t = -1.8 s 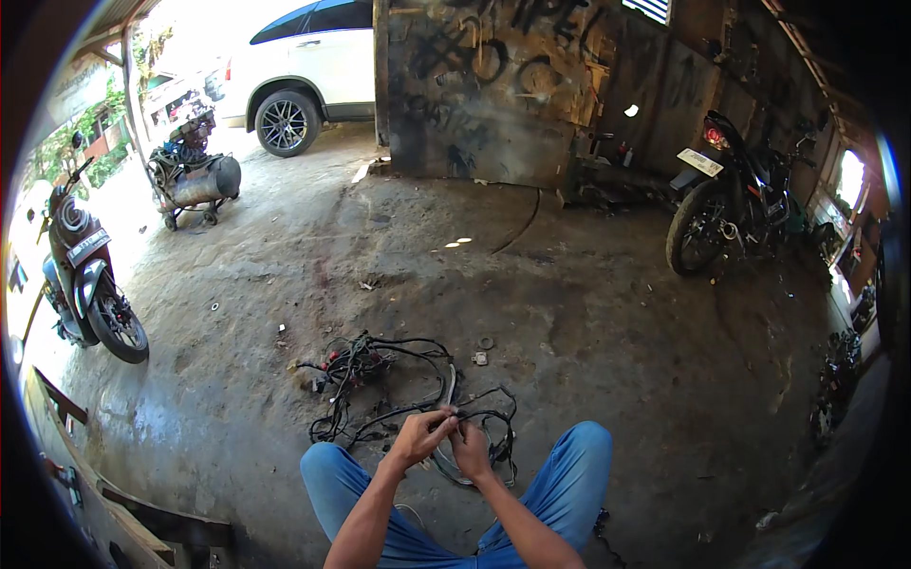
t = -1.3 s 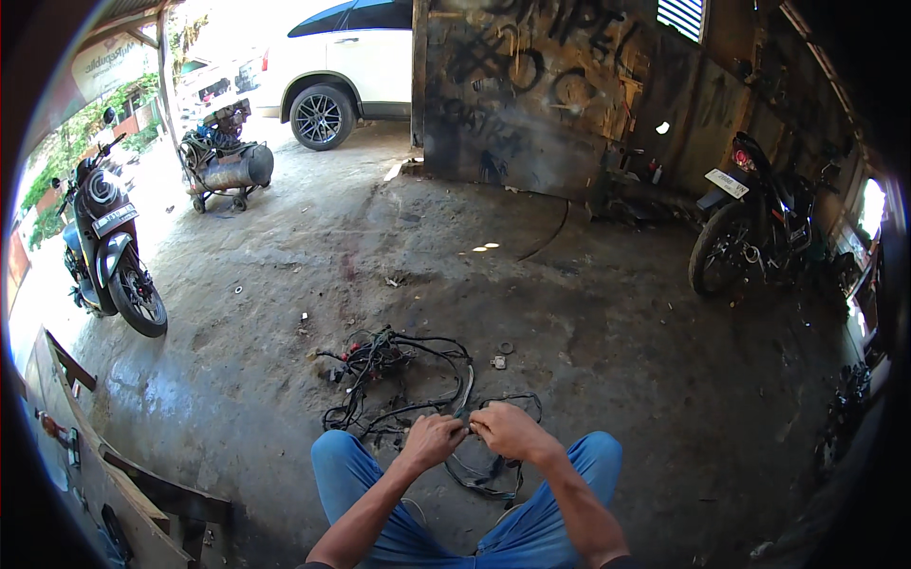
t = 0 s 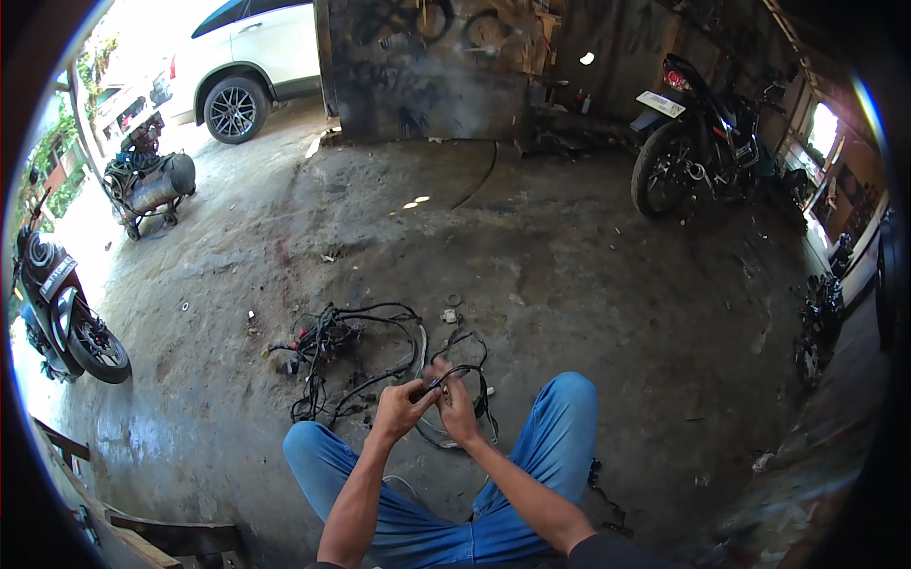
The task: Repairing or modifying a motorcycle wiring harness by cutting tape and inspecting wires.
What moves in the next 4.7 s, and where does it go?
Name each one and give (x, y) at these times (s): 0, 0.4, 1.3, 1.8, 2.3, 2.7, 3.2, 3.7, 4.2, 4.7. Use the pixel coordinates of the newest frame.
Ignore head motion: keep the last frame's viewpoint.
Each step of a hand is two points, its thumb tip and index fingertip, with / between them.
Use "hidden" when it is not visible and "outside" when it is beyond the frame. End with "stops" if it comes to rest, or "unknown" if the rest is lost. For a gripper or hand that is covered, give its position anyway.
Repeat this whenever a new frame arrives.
left hand: (434, 393)/(417, 399) (420, 400)/(414, 409) (411, 384)/(412, 408) (402, 381)/(409, 408) (443, 397)/(439, 391) (423, 398)/(428, 410) (419, 385)/(425, 411) (420, 383)/(420, 382) (406, 390)/(412, 397) (398, 374)/(403, 404)
right hand: (429, 394)/(440, 368) (431, 428)/(432, 423) (435, 409)/(432, 400) (436, 409)/(434, 403) (395, 339)/(407, 332) (415, 420)/(408, 406) (453, 403)/(450, 401) (457, 376)/(464, 378) (410, 385)/(409, 367) (445, 410)/(441, 414)

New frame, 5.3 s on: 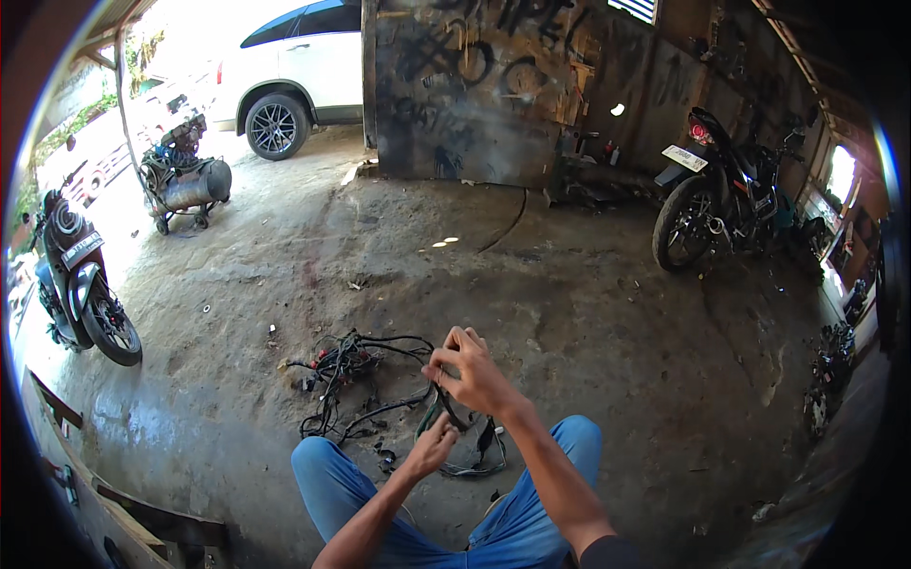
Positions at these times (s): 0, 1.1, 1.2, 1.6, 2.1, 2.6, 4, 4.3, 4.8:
roll of black electrical tape: hidden (471, 459) (477, 457) (492, 329) hidden hidden (429, 467) (492, 307) hidden
left hand: (455, 428)/(452, 421) (446, 416)/(445, 421) (445, 414)/(445, 414) (451, 417)/(447, 424) (418, 404)/(416, 418) (335, 390)/(366, 399) (416, 401)/(424, 409) (419, 406)/(439, 419) (428, 425)/(429, 432)
right hand: (432, 376)/(442, 371) (458, 458)/(461, 447) (464, 457)/(472, 445) (475, 323)/(489, 332) (462, 357)/(466, 372) (449, 473)/(454, 470) (417, 455)/(423, 448) (483, 314)/(483, 291) (476, 376)/(473, 363)

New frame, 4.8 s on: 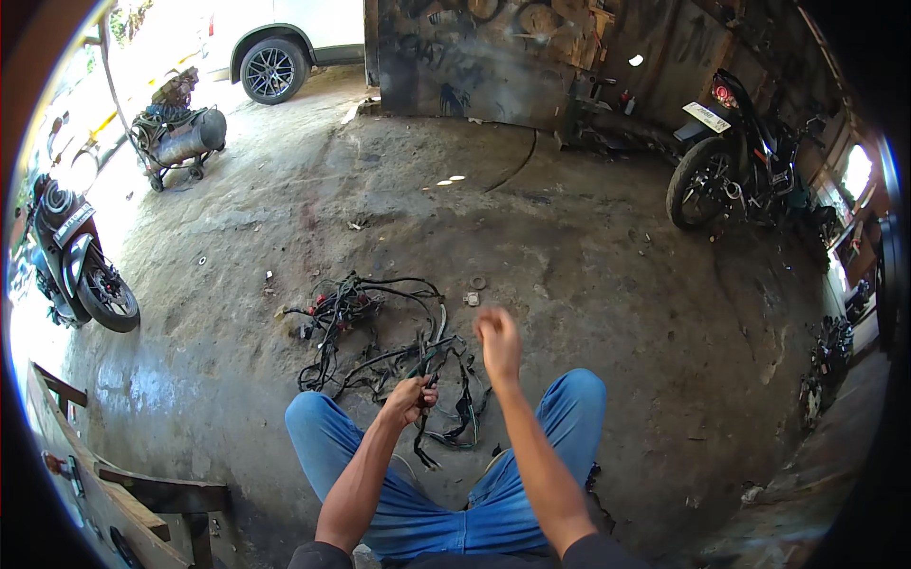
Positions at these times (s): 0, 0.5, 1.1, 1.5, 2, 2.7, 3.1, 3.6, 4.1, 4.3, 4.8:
roll of black electrical tape: hidden hidden hidden hidden hidden (545, 322) (463, 401) (509, 390) (547, 379) (471, 396) (483, 387)
left hand: (428, 374)/(429, 381) (430, 371)/(435, 386) (443, 360)/(449, 361) (421, 338)/(429, 344) (390, 330)/(404, 340) (427, 339)/(423, 357) (428, 341)/(438, 345) (375, 336)/(387, 338) (373, 331)/(386, 329) (392, 335)/(404, 333) (413, 346)/(423, 342)
right hand: (480, 323)/(477, 308) (459, 390)/(453, 387) (447, 415)/(448, 411) (444, 420)/(445, 419) (504, 361)/(506, 365) (522, 322)/(532, 322) (461, 396)/(460, 400) (580, 411)/(570, 391) (531, 372)/(536, 381) (465, 389)/(473, 375) (446, 377)/(439, 368)

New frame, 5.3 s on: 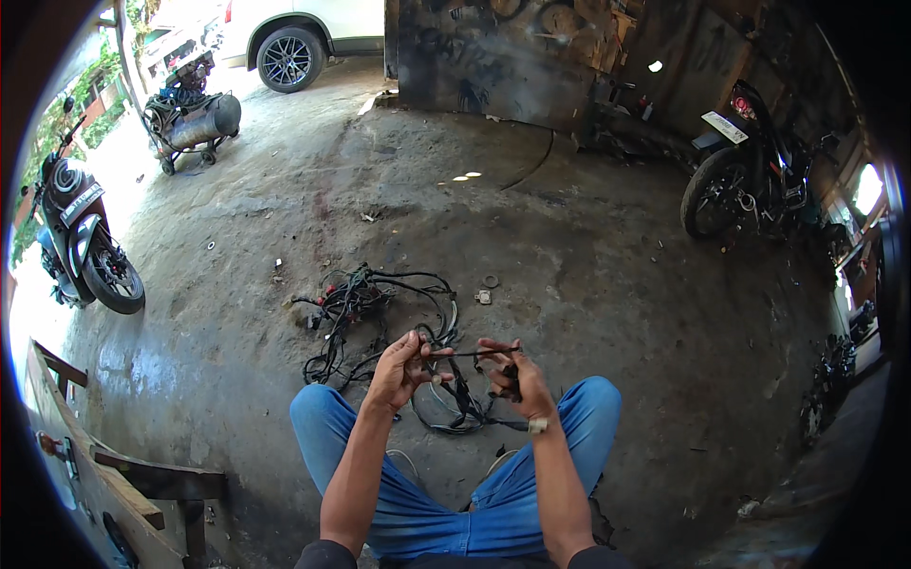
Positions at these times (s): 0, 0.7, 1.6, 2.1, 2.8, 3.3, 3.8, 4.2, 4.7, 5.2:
roll of black electrical tape: (508, 378) (435, 413) (488, 364) (483, 362) (477, 360) (485, 348) (467, 373) (445, 411) (467, 390) (474, 374)
left hand: (411, 330)/(427, 340) (420, 338)/(424, 337) (439, 339)/(446, 345) (412, 333)/(418, 344) (432, 346)/(452, 350) (441, 351)/(448, 347) (450, 354)/(448, 346) (436, 348)/(436, 351) (443, 351)/(459, 354) (427, 335)/(441, 356)
right hand: (522, 339)/(487, 341) (441, 397)/(439, 393) (485, 367)/(465, 348) (457, 415)/(448, 384) (470, 365)/(471, 344) (471, 355)/(468, 340) (456, 380)/(459, 364) (435, 415)/(448, 389) (462, 383)/(469, 363) (476, 378)/(466, 360)

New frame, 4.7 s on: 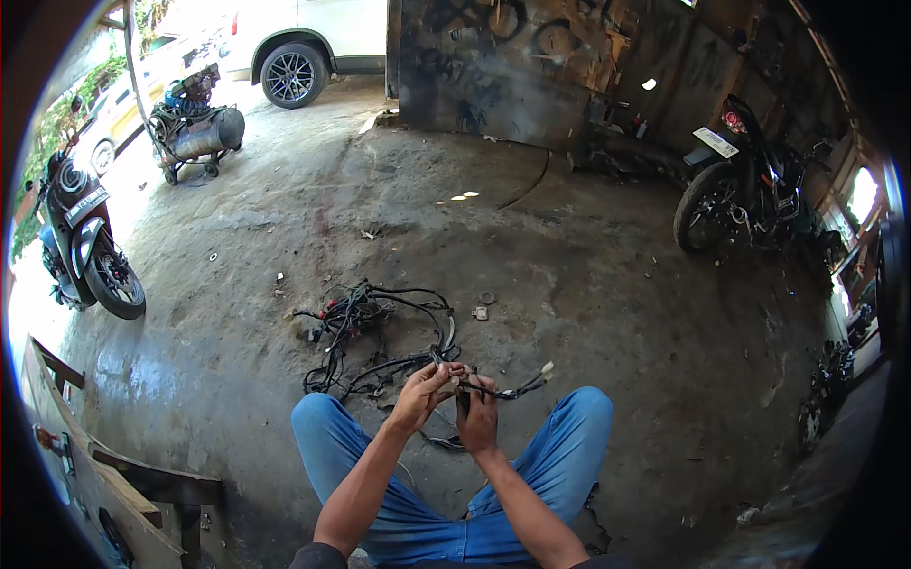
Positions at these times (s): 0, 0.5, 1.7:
roll of black electrical tape: (464, 401) (471, 385) (496, 397)
left hand: (441, 363)/(456, 367) (426, 347)/(440, 368) (458, 364)/(447, 369)
right hand: (459, 395)/(466, 375) (473, 389)/(463, 371) (494, 401)/(491, 391)

